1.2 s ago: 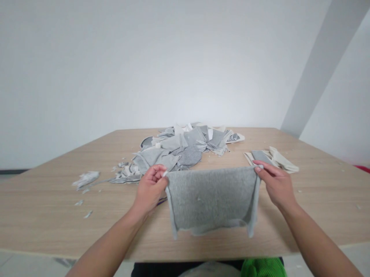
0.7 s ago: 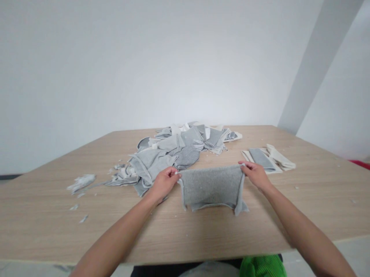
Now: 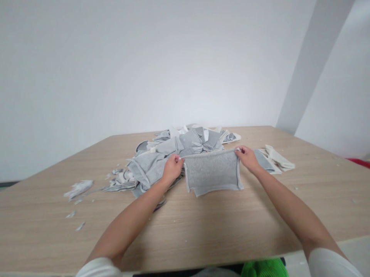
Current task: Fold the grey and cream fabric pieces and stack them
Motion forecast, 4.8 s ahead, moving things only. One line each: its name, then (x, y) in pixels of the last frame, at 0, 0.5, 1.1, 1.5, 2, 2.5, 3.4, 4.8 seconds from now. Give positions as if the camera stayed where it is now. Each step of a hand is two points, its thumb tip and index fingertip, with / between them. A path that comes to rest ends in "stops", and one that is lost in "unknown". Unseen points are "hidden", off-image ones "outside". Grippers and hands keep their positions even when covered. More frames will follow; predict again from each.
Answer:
grey fabric piece: (213, 172) (215, 186) (229, 202) (225, 200) (226, 199) (226, 199) (229, 199) (224, 202)
left hand: (184, 160)/(182, 162) (182, 186)/(180, 187) (186, 173)/(180, 174) (194, 182)/(191, 178) (200, 212)/(207, 206) (198, 209)/(200, 209) (210, 228)/(208, 226) (207, 206)/(211, 200)
right hand: (236, 151)/(234, 151) (248, 176)/(245, 174) (253, 161)/(251, 158) (242, 174)/(242, 169) (243, 197)/(253, 198) (254, 197)/(257, 201) (262, 196)/(263, 200) (227, 185)/(227, 187)

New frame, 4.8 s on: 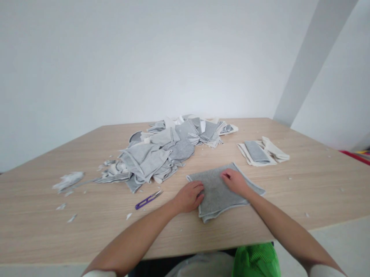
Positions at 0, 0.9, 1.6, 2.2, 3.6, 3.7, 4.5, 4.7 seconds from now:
left hand: (203, 196)/(206, 191) (202, 196)/(205, 190) (202, 196)/(205, 190) (202, 196)/(205, 190) (198, 191)/(203, 186) (197, 190)/(202, 183) (196, 183)/(191, 172) (195, 182)/(189, 171)
right hand: (223, 176)/(222, 178) (250, 167)/(249, 168) (255, 165)/(252, 166) (249, 170)/(250, 170) (249, 167)/(249, 171) (249, 167)/(249, 170) (230, 178)/(231, 175) (231, 177)/(233, 176)

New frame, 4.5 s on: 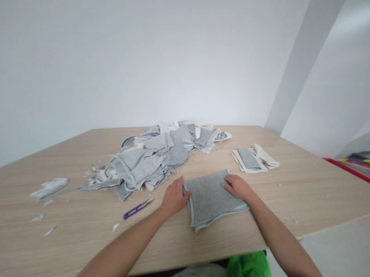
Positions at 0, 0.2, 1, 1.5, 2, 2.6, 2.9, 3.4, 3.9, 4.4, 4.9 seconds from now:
grey fabric piece: (213, 198) (213, 198) (213, 198) (217, 190) (220, 193) (221, 194) (221, 194) (223, 197) (224, 204) (225, 207) (226, 212)
left hand: (190, 191)/(184, 179) (189, 189)/(182, 177) (184, 188)/(186, 186) (186, 195)/(192, 190) (193, 198)/(192, 197) (191, 195)/(188, 198) (193, 202)/(199, 193) (196, 224)/(201, 213) (193, 221)/(198, 219) (193, 222)/(197, 219) (192, 225)/(199, 224)
right hand: (223, 185)/(225, 182) (224, 184)/(226, 183) (228, 181)/(229, 180) (230, 170)/(227, 171) (214, 188)/(215, 178) (207, 270)/(198, 226) (208, 258)/(203, 219) (224, 234)/(215, 227) (236, 248)/(227, 227) (232, 258)/(227, 243) (246, 261)/(238, 250)

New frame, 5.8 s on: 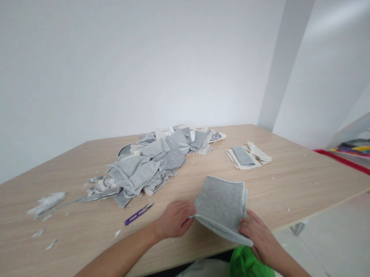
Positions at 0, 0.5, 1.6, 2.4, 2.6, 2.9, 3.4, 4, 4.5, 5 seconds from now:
grey fabric piece: (221, 207) (221, 212) (227, 189) (228, 191) (229, 190) (228, 190) (226, 190) stops
left hand: (191, 218)/(197, 215) (191, 219)/(196, 216) (210, 171)/(210, 168) (219, 199)/(221, 195) stops
right hand: (248, 241)/(238, 232) (246, 246)/(237, 239) (248, 187)/(246, 189) (244, 181)/(246, 188) (248, 178)/(248, 187) (249, 177)/(249, 178) (235, 197)/(234, 196) (237, 197)/(237, 200) (205, 159)/(203, 160) (198, 168)/(195, 165)

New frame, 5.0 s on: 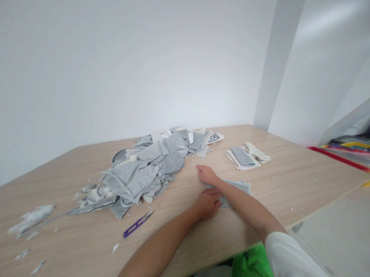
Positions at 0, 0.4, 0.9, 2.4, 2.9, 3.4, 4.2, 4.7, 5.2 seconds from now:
grey fabric piece: (229, 195) (230, 196) (237, 182) (235, 157) (232, 151) (239, 155) (235, 151) stops
grey fabric piece: (131, 181) (131, 181) (131, 181) (131, 181) (131, 181) (131, 181) (131, 181) (131, 178) (137, 162)
left hand: (221, 203)/(223, 198) (217, 197)/(218, 193) (210, 191)/(209, 187) (209, 192)/(208, 192) (209, 192)/(209, 192) (209, 192)/(209, 191) (206, 190)/(206, 190) (152, 177)/(148, 177) (141, 158)/(139, 158)
right hand: (200, 171)/(196, 168) (221, 188)/(226, 181) (233, 176)/(231, 175) (241, 159)/(244, 159) (236, 144)/(239, 147) (248, 155)/(254, 157) (201, 184)/(196, 178) stops

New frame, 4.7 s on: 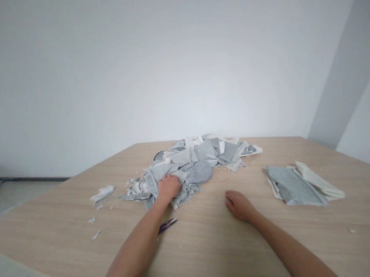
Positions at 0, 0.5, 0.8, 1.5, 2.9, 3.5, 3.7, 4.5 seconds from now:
grey fabric piece: (164, 178) (170, 165) (175, 157) (207, 198) (234, 224) (227, 221) (226, 226) (231, 225)
left hand: (181, 182)/(177, 181) (173, 163)/(172, 162) (163, 151)/(165, 149) (206, 162)/(208, 169) (184, 188)/(185, 189) (203, 168)/(204, 166) (214, 185)/(215, 186) (223, 211)/(220, 196)
right hand: (228, 203)/(225, 197) (228, 203)/(225, 196) (228, 203)/(225, 192) (205, 219)/(207, 180) (311, 190)/(295, 191) (262, 170)/(266, 162) (236, 191)/(234, 181) (240, 204)/(243, 192)

